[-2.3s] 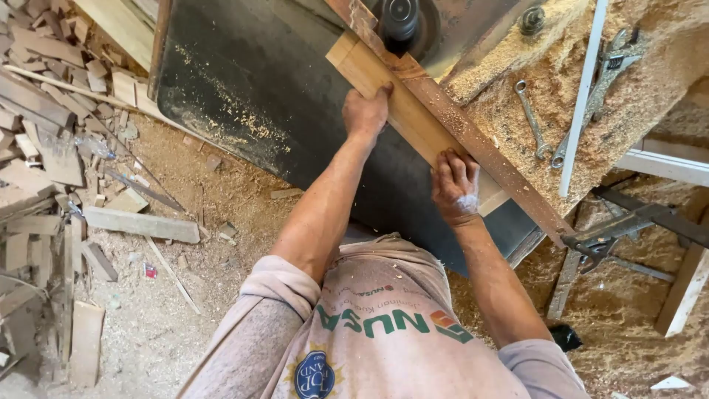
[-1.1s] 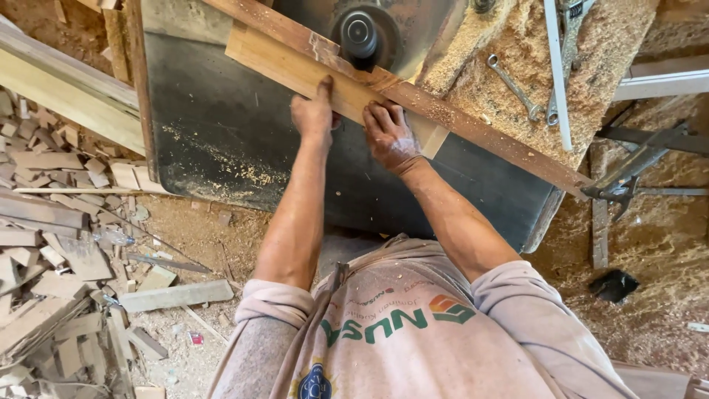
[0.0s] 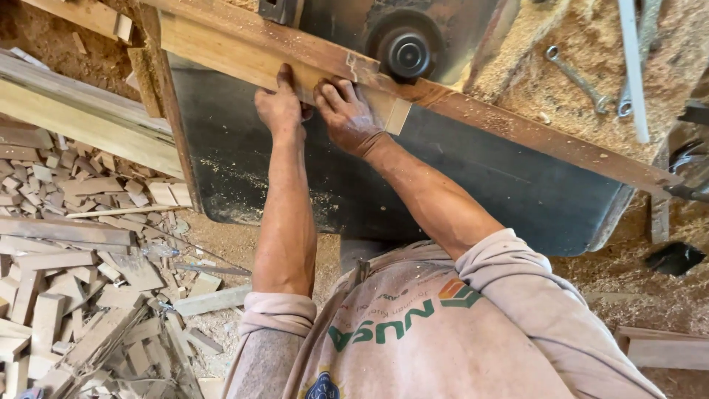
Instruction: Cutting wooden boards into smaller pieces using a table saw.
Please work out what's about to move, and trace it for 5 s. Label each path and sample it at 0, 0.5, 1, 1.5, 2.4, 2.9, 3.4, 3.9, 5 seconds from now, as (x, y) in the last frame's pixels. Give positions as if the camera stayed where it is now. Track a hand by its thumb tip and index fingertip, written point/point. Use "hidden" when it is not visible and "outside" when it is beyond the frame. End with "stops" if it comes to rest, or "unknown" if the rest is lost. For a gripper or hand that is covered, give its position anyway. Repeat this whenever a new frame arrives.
yellowish wooden board with tenon ends: (284, 71) (244, 70) (229, 136) (332, 231) (557, 220) (541, 190) (538, 175) (514, 166) (467, 139)
left hand: (283, 62)/(283, 86) (219, 57)/(221, 74) (240, 138)/(205, 138) (360, 258)/(319, 212) (565, 259)/(552, 250) (510, 172)/(475, 181) (507, 154)/(465, 166) (481, 145)/(449, 157) (430, 122)/(404, 138)
right hand: (328, 105)/(316, 89) (253, 81)/(245, 76) (300, 243)/(291, 234) (504, 279)/(517, 268) (604, 270)/(650, 248) (571, 223)/(582, 213) (575, 217)/(580, 203) (559, 210)/(561, 192) (507, 176)/(507, 163)

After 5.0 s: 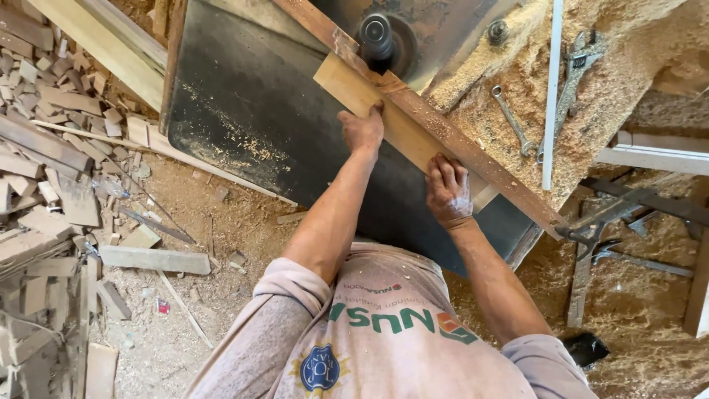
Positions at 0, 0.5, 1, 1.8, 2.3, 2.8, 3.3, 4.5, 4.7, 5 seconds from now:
yellowish wooden board with tenon ends: (404, 131) (378, 118) (358, 100) (316, 69) (295, 53) (287, 27) (251, 47) outside stops
left hand: (378, 106)/(356, 116) (350, 81)/(326, 94) (316, 44)/(302, 73) (316, 58)/(300, 76) (291, 32)/(277, 54) (248, 4)/(238, 21) (169, 84)/(153, 87) outside outside outside
right hand: (428, 173)/(430, 161) (399, 148)/(401, 137) (373, 120)/(372, 108) (336, 91)/(331, 76) (311, 69)/(305, 51) (266, 50)/(257, 30) (211, 115)/(217, 77) (159, 31)/(162, 7) (165, 35)/(164, 8) (149, 15)/outside

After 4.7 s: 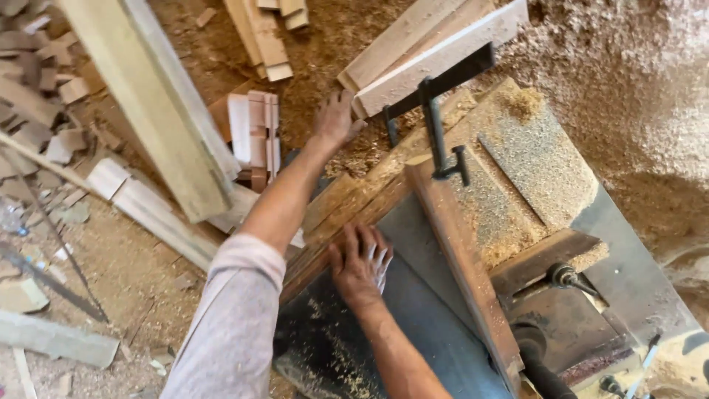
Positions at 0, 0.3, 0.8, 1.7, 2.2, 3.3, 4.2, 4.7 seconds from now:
reddish wooden board with tenon ends: (441, 60) (441, 60) (425, 68) outside outside outside outside outside
left hand: (364, 125)/(351, 98) (395, 106)/(392, 71) (357, 104)/(360, 89) outside outside outside outside outside
right hand: (329, 249)/(346, 226) (333, 236)/(347, 218) (336, 245)/(352, 224) (301, 321)/(301, 287) outside outside outside outside

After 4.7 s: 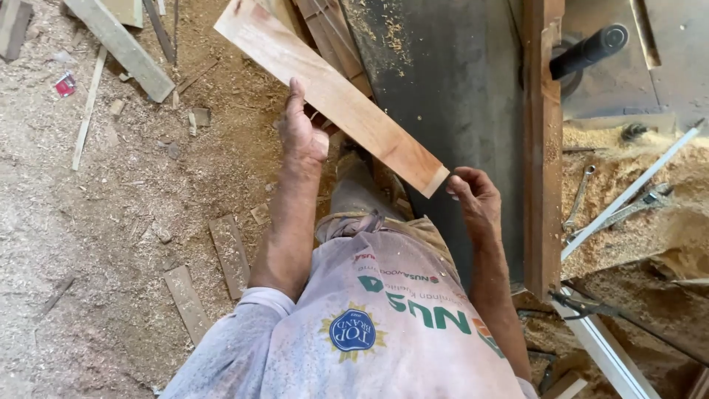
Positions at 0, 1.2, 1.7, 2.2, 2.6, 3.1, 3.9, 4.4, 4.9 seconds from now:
reddish wooden board with tenon ends: (332, 98) (256, 170) (226, 210) (371, 135) (493, 213) (504, 236) (513, 220) (529, 212) (524, 205)
left hand: (286, 81)/(300, 87) (200, 162)/(226, 95) (167, 218)/(172, 156) (325, 101)/(331, 111) (482, 175)/(474, 191) (491, 209)/(475, 214) (516, 199)/(492, 197) (535, 182)/(506, 187) (526, 169)/(498, 167)
right hand: (453, 178)/(455, 171) (407, 212)/(406, 179) (363, 218)/(356, 176) (459, 205)/(455, 199) (518, 306)/(508, 298) (514, 325)/(504, 322) (494, 281)/(530, 281) (507, 267)/(522, 264) (514, 247)/(527, 241)

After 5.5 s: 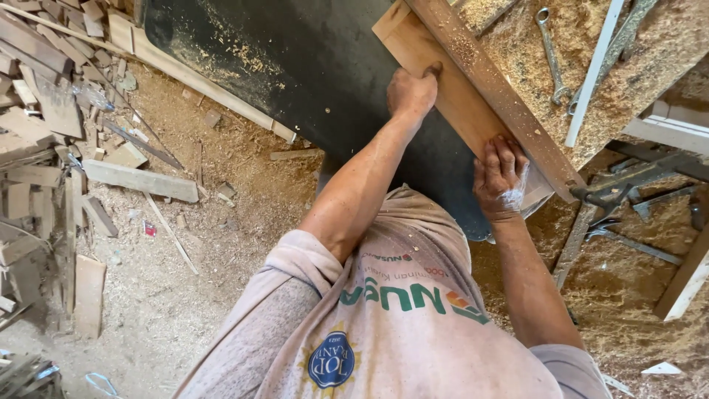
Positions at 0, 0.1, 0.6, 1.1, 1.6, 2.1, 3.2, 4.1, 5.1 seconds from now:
reddish wooden board with tenon ends: (458, 104) (457, 101) (449, 83) (438, 65) (422, 48) (406, 25) outside outside outside
left hand: (439, 60)/(417, 82) (437, 56)/(415, 79) (426, 41)/(409, 65) (413, 21)/(399, 47) outside/(382, 23) outside/(364, 1) outside outside outside
right hand: (479, 158)/(488, 143) (478, 154)/(487, 139) (471, 139)/(478, 125) (459, 123)/(467, 107) (445, 105)/(451, 88) (429, 83)/(435, 66) (373, 8)/outside outside outside

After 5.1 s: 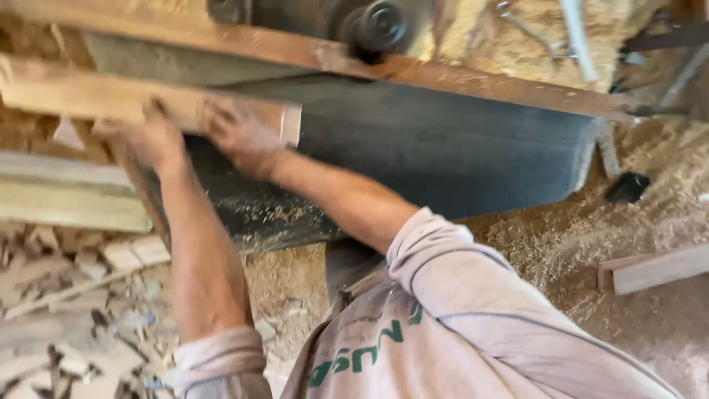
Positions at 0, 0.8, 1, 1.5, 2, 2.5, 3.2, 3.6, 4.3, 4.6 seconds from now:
reddish wooden board with tenon ends: (150, 105) (379, 163) (440, 179) (560, 209) (534, 169) (531, 153) (508, 129) (486, 122) (457, 115) (441, 112)
right hand: (227, 138)/(196, 119) (597, 201)/(615, 211) (616, 221)/(630, 221) (661, 235)/(637, 210) (605, 177)/(628, 161) (546, 171)/(563, 150) (537, 156)/(538, 140) (516, 149)/(518, 134) (489, 140)/(489, 126) (474, 137)/(475, 124)

